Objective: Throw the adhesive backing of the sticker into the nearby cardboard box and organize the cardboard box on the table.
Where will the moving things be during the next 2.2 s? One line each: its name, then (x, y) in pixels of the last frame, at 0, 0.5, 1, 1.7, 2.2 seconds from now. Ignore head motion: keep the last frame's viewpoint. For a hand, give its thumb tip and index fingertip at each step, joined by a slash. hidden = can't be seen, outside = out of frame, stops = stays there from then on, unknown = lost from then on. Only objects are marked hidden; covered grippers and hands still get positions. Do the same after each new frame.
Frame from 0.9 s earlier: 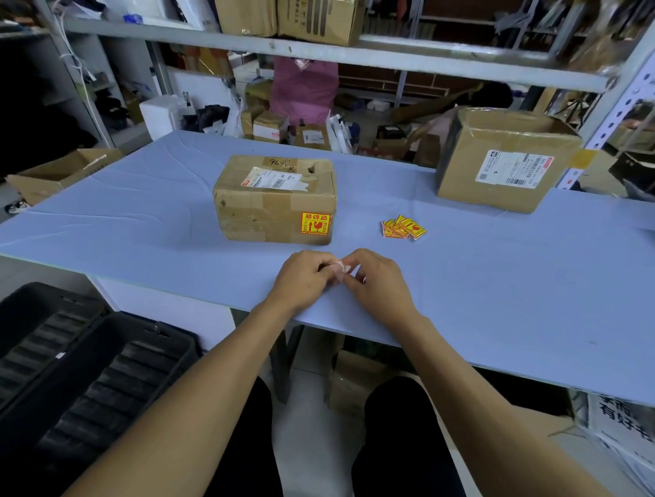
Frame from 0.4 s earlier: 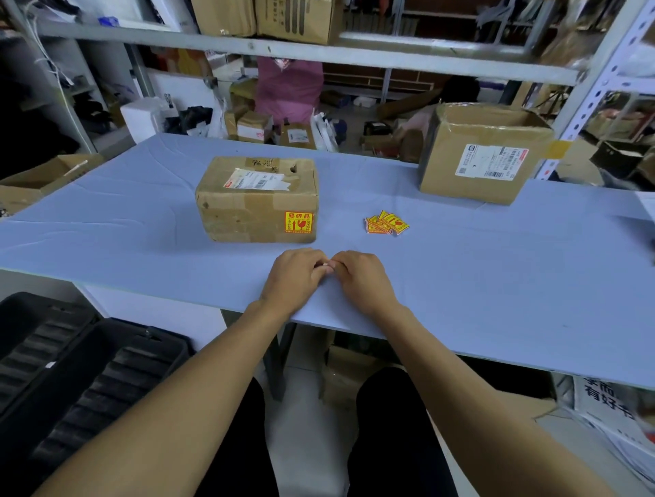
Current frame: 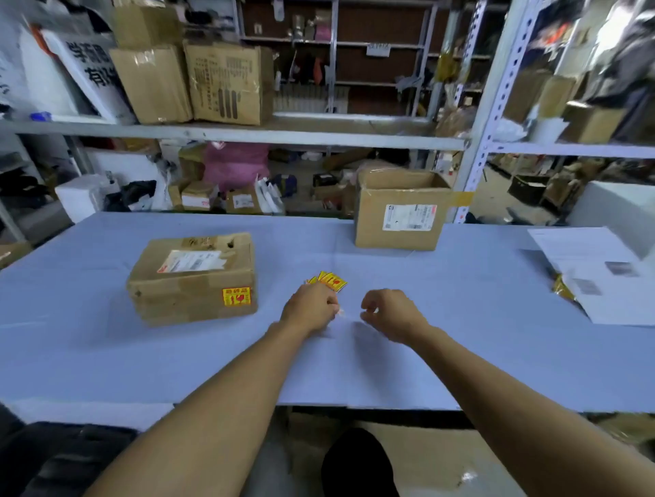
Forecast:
small white sticker backing: (340, 312) (395, 178) hidden hidden hidden
left hand: (332, 308)/(333, 317) (397, 177)/(393, 178) (390, 161)/(393, 164) (231, 249)/(229, 244) (178, 298)/(168, 257)
right hand: (364, 312)/(365, 310) (436, 202)/(441, 208) (422, 182)/(420, 194) (277, 259)/(281, 251) (236, 292)/(235, 258)

